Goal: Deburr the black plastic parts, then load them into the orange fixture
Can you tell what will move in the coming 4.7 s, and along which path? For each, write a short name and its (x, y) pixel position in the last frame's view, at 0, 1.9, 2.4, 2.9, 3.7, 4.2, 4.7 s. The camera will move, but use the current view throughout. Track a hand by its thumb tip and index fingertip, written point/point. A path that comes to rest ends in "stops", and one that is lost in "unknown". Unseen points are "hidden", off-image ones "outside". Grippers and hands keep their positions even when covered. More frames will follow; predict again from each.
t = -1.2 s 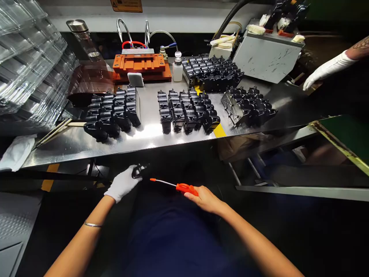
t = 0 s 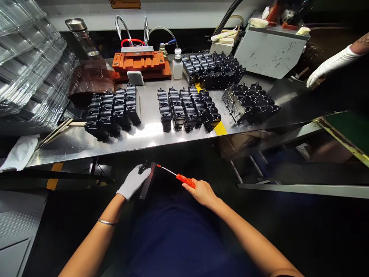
red air blow gun: (182, 178) (188, 178) (176, 197) (181, 184) (179, 178) (183, 177) (182, 184)
black plastic part: (147, 180) (154, 110) stops
black plastic part: (133, 105) (132, 169) (126, 189) (138, 176) (144, 180) (144, 182) (138, 117)
left hand: (149, 168)/(147, 167) (135, 168)/(132, 154) (131, 174)/(134, 174) (138, 180)/(139, 172) (146, 166)/(145, 169) (147, 171)/(146, 170) (143, 110)/(138, 104)
right hand: (183, 183)/(189, 188) (188, 185)/(196, 192) (178, 201)/(187, 204) (182, 188)/(190, 195) (178, 183)/(186, 188) (184, 182)/(190, 188) (183, 189)/(189, 194)

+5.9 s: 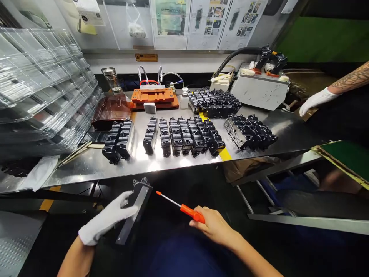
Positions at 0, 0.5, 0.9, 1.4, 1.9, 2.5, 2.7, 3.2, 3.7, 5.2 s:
red air blow gun: (188, 211) (179, 210) (186, 217) (181, 221) (178, 224) (187, 205) (197, 202) (197, 215) (187, 210) (186, 213)
black plastic part: hidden (128, 219) (139, 207) (140, 206) (141, 204) (145, 210) (146, 182) (147, 135) stops
black plastic part: (125, 139) (125, 139) (125, 139) (125, 139) (125, 139) (125, 139) (125, 139) (148, 138) (133, 150) (139, 202)
right hand: (188, 221)/(195, 223) (180, 225)/(189, 231) (187, 223)/(195, 232) (181, 227)/(191, 232) (179, 228)/(190, 233) (188, 210)/(194, 217) (196, 209)/(201, 216) (196, 221)/(203, 228) (188, 216)/(194, 222) (185, 219)/(192, 227)

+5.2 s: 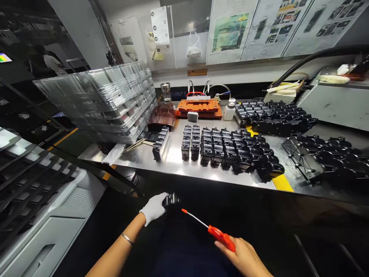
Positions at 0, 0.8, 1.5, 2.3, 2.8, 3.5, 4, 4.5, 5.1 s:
red air blow gun: (217, 234) (206, 246) (215, 227) (213, 229) (220, 233) (224, 237) (220, 238) (216, 239) (211, 250)
black plastic part: (171, 202) (174, 207) (175, 212) (174, 205) (162, 159) (181, 142) stops
black plastic part: (161, 143) (161, 143) (161, 143) (161, 143) (161, 143) (161, 157) (160, 216) (162, 220) (177, 209)
left hand: (172, 210)/(172, 201) (180, 193)/(174, 196) (182, 202)/(178, 197) (178, 208)/(175, 200) (165, 158)/(160, 151) (163, 167)/(160, 159) (164, 203)/(167, 204) (164, 218)/(167, 211) (180, 195)/(176, 196)
right hand: (215, 240)/(222, 254) (207, 250)/(219, 265) (215, 233)/(223, 244) (212, 235)/(220, 245) (218, 239)/(227, 252) (223, 244)/(232, 258) unknown

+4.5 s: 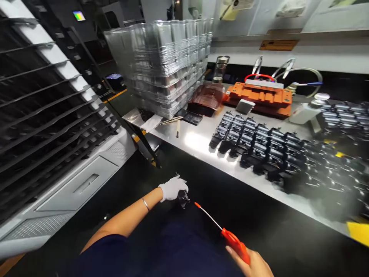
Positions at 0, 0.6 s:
red air blow gun: (232, 240) (224, 247)
black plastic part: (183, 198) (195, 193)
left hand: (184, 197)/(188, 192) (205, 184)/(198, 182)
right hand: (229, 244)/(226, 248) (223, 252)/(230, 267)

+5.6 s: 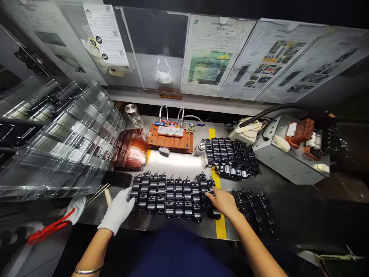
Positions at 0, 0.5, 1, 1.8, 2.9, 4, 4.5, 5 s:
amber film strip: hidden hidden hidden hidden (134, 153) (157, 144) (175, 143) (184, 145)
right hand: (202, 192)/(204, 190) (151, 158)/(151, 168) (125, 166)/(128, 167) (180, 138)/(179, 141) (140, 156)/(142, 151) (174, 143)/(173, 146) (183, 152)/(179, 153) (187, 154)/(184, 157)

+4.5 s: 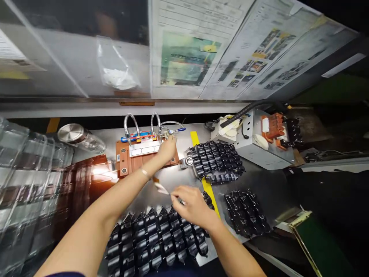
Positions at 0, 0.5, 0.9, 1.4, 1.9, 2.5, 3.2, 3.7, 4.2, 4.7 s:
black plastic part: hidden hidden hidden hidden hidden hidden (212, 215) (147, 165) (144, 151) (145, 151)
amber film strip: (160, 186) (171, 179) (155, 175) (147, 151) (147, 150) (147, 149) (146, 151) (146, 151) hidden hidden
left hand: (175, 145)/(173, 141) (186, 139)/(185, 134) (165, 155)/(165, 168) (135, 157)/(132, 161) (133, 155)/(129, 159) (134, 155)/(129, 160) (135, 183)/(132, 182) (142, 177)/(143, 171) (145, 160)/(147, 156) (137, 156)/(129, 151)
right hand: (173, 197)/(169, 201) (178, 193)/(175, 197) (170, 172)/(168, 175) (164, 153)/(164, 155) (164, 151)/(165, 153) (163, 150)/(165, 153) (212, 221)/(213, 220) (155, 174)/(147, 169) (179, 139)/(178, 136) (164, 149)/(165, 141)

